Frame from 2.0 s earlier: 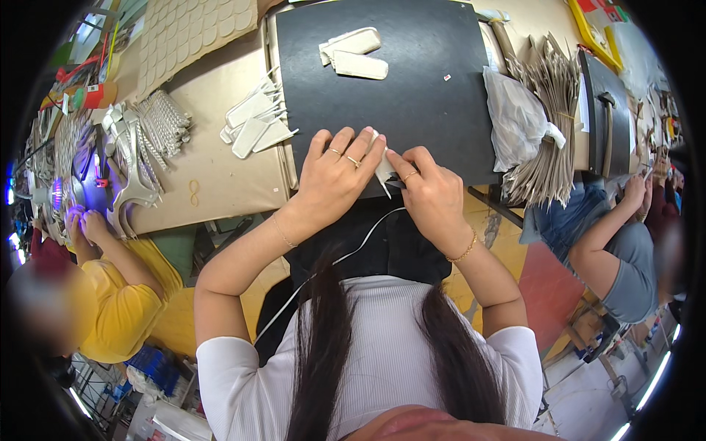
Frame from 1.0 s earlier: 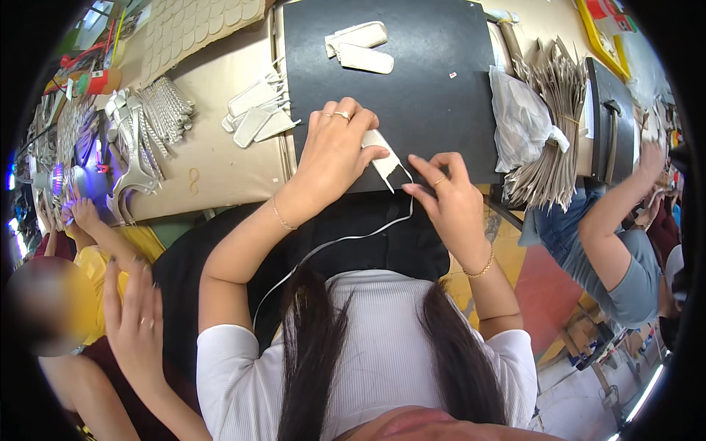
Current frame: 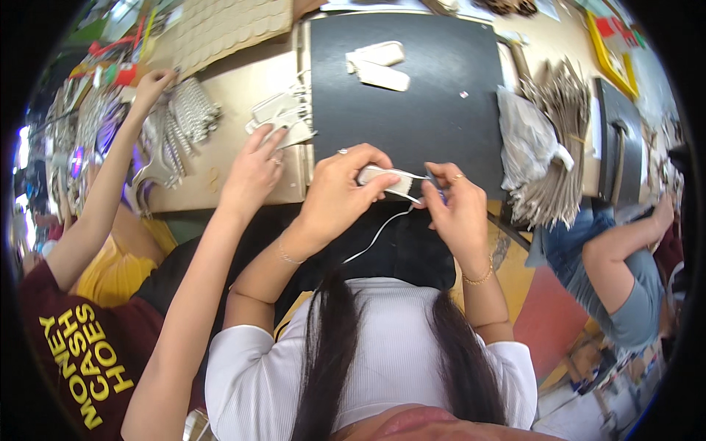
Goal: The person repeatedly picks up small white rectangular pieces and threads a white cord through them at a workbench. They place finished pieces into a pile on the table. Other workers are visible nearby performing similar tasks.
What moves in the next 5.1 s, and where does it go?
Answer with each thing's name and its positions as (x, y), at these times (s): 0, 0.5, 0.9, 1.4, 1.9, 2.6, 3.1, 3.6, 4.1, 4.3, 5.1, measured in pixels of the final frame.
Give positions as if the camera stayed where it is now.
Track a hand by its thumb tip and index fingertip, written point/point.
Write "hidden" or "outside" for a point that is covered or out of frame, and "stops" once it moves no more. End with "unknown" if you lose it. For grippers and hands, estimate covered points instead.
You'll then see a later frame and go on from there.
white rounded leather tab: (386, 180) (374, 161) (392, 172) (415, 168) stops
long white cord: (375, 237) (385, 231) (391, 233) stops
purple-handled thread snips: (437, 187) (470, 161) (476, 150) (473, 149) stops
left hand: (396, 179)/(386, 170) (382, 156)/(377, 148) (399, 164)/(397, 157) (418, 161)/(417, 153) stops
right hand: (424, 181)/(427, 164) (447, 159)/(460, 139) (456, 142)/(467, 127) (452, 144)/(463, 126) stops

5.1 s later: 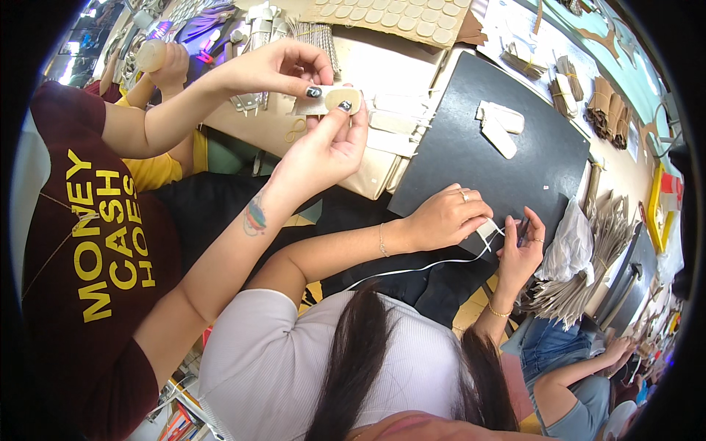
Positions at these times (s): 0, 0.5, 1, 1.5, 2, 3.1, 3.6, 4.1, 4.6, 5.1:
white rounded leather tab: (485, 229) (485, 228) (484, 226) (466, 184) (403, 138) stops
white rounded leather tab: (499, 137) (499, 137) (499, 137) (499, 137) (499, 137) (499, 137) (497, 133) (483, 196) (478, 194) (475, 188)
long white cord: (421, 270) (421, 269) (423, 270) (420, 256) (434, 254) (440, 231) (449, 255) (448, 252) (470, 228) (453, 237)
purple-handled thread snips: (522, 230) (522, 231) (521, 230) (521, 231) (521, 228) (522, 228) (522, 250) (515, 225) (505, 205) (495, 185)
left hand: (483, 223)/(484, 217) (483, 222)/(484, 217) (482, 222)/(482, 217) (457, 179)/(460, 166) (405, 113)/(383, 79) (494, 209)/(491, 203) (492, 146)/(499, 135) (464, 216)/(475, 199) (460, 219)/(473, 200) (460, 220)/(475, 201)
right hand: (509, 218)/(523, 208) (508, 218)/(524, 208) (508, 218)/(522, 208) (507, 217)/(522, 207) (506, 216)/(522, 205) (512, 206)/(505, 207) (521, 228)/(519, 220) (497, 206)/(497, 208) (483, 182)/(486, 185) (485, 183)/(486, 187)

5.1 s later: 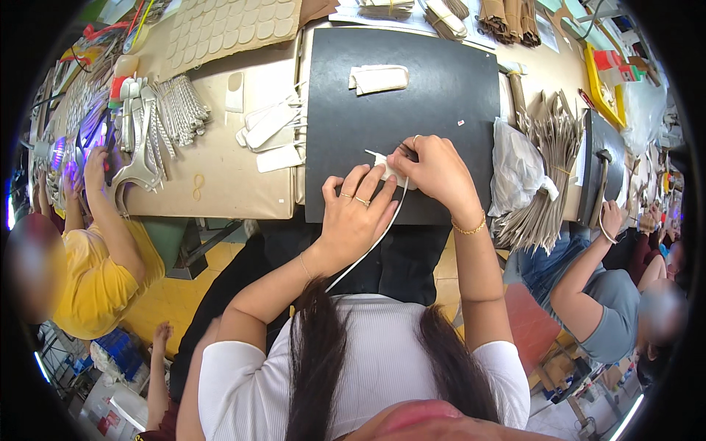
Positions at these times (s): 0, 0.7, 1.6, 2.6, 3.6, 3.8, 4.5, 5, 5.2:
white rounded leather tab: (386, 168) (388, 169) (392, 172) (396, 172) (396, 182) stops
long white cord: (388, 226) (383, 226) (393, 209) (390, 245) (370, 237) (361, 236) (348, 233) (358, 243) (352, 233)
purple-handled thread snips: (408, 153) (407, 151) hidden hidden (438, 189) (433, 185) (427, 189) (424, 191) (424, 182)
left hand: (389, 205)/(393, 180) (387, 204)/(392, 180) (375, 196)/(389, 179) (373, 194)/(390, 161) (381, 190)/(401, 173) (378, 191)/(398, 170) stops
right hand: (395, 157)/(401, 159) (395, 156)/(402, 157) (395, 163)/(401, 167) (440, 195)/(422, 172) (420, 181)/(421, 166) (416, 176)/(416, 162) (406, 182)/(415, 184) (410, 183)/(412, 165) (409, 174)/(409, 161)

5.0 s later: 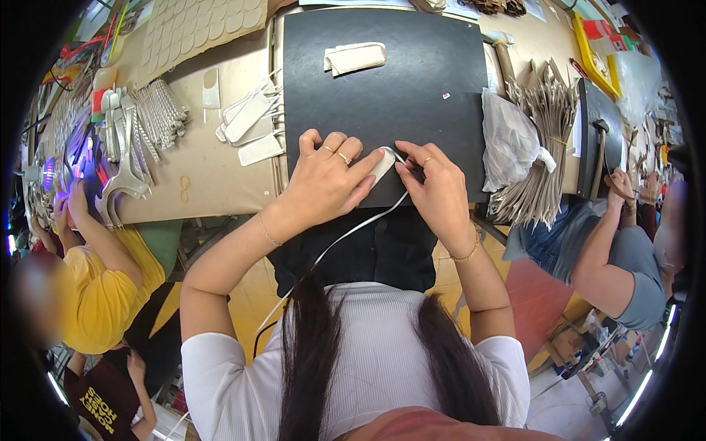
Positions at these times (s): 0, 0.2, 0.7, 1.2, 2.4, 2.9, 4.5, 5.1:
white rounded leather tab: (378, 166) (379, 165) (377, 168) (376, 171) (373, 181) (373, 181) (369, 177) (367, 176)
long white cord: (351, 232) (343, 222) (351, 237) (353, 241) (343, 243) (331, 247) (354, 255) (357, 255)
purple-handled thread snips: (415, 172) (414, 163) hidden hidden (405, 185) hidden hidden hidden
left hand: (365, 179)/(381, 153) (365, 178)/(381, 154) (368, 179)/(379, 154) (368, 177)/(382, 152) (359, 171)/(367, 158) (354, 175)/(366, 156) (351, 174)/(361, 145) (352, 190)/(370, 171)
right hand: (400, 165)/(400, 146) (398, 156)/(397, 142) (412, 174)/(397, 155) (407, 178)/(396, 155) (388, 182)/(388, 165) (385, 199)/(382, 171) (393, 201)/(381, 170) (399, 208)/(389, 186)

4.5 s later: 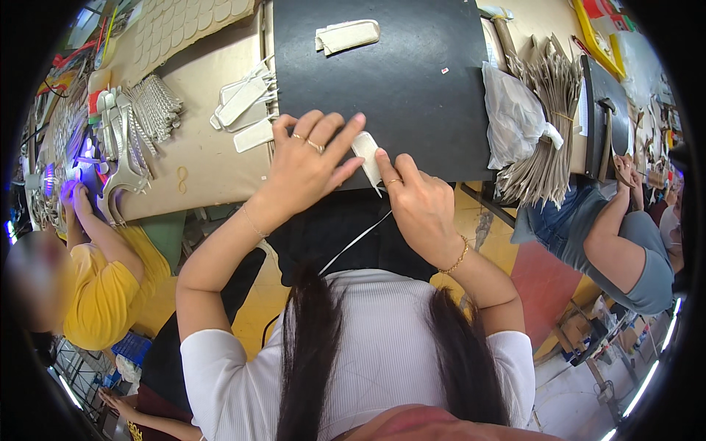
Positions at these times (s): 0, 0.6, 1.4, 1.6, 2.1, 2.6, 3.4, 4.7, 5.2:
white rounded leather tab: (370, 158) (367, 157) (351, 159) (344, 155) (341, 166) (336, 165) (340, 168) hidden hidden
long white cord: (356, 239) (360, 239) (323, 222) (300, 222) (277, 245) (321, 247) (333, 251) (163, 290) outside
purple-handled thread snips: hidden hidden (413, 187) (397, 214) (375, 216) (378, 210) (411, 168) hidden (446, 107)
left hand: (351, 156)/(359, 125) (353, 172)/(370, 151) (356, 166)/(361, 152) (341, 163)/(349, 150) (338, 176)/(341, 159) (339, 173)/(344, 159) (355, 169)/(353, 165) unknown
right hand: (395, 182)/(381, 150) (401, 189)/(390, 167) (390, 195)/(392, 166) (367, 206)/(361, 182) (340, 200)/(333, 177) (349, 191)/(339, 171) (368, 163)/(374, 166) (388, 97)/(398, 104) (426, 97)/(435, 104)

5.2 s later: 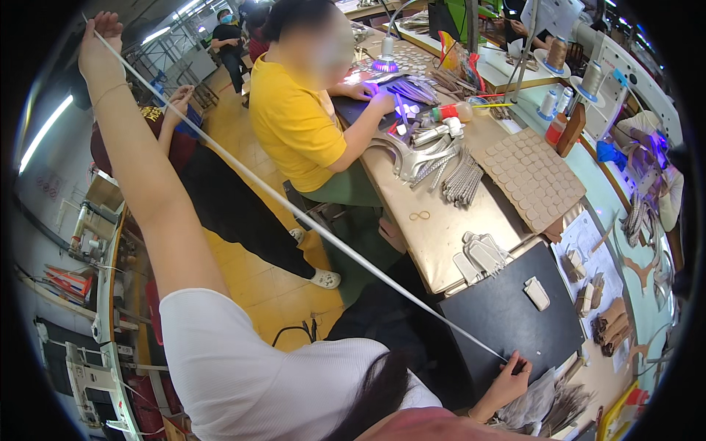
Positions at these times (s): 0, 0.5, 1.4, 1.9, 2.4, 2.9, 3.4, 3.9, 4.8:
long white cord: (298, 212) (434, 299) (355, 265) (369, 254) (372, 264) (406, 265) (409, 272) (399, 272) (406, 275)
purple-handled thread snips: (517, 366) (553, 388) hidden hidden (496, 375) (496, 360) (496, 347) (520, 394) (508, 388)
white tab with tan oval pad: hidden hidden hidden (475, 222) (475, 222) (475, 222) (475, 222) (473, 223) (482, 240)
left hand: (94, 22)/(104, 14) (480, 190)/(482, 182) (487, 267)/(487, 275) (430, 308)/(421, 309) (448, 364)/(458, 348) (480, 326)/(477, 329) (478, 324)/(473, 325) (460, 225)/(470, 215) (481, 241)/(483, 231)
right hand: (519, 351)/(515, 360) (554, 374)/(547, 378) outside outside (487, 363)/(486, 360) (505, 347)/(507, 338) (482, 330)/(490, 322) (516, 378)/(514, 376) (506, 372)/(503, 368)

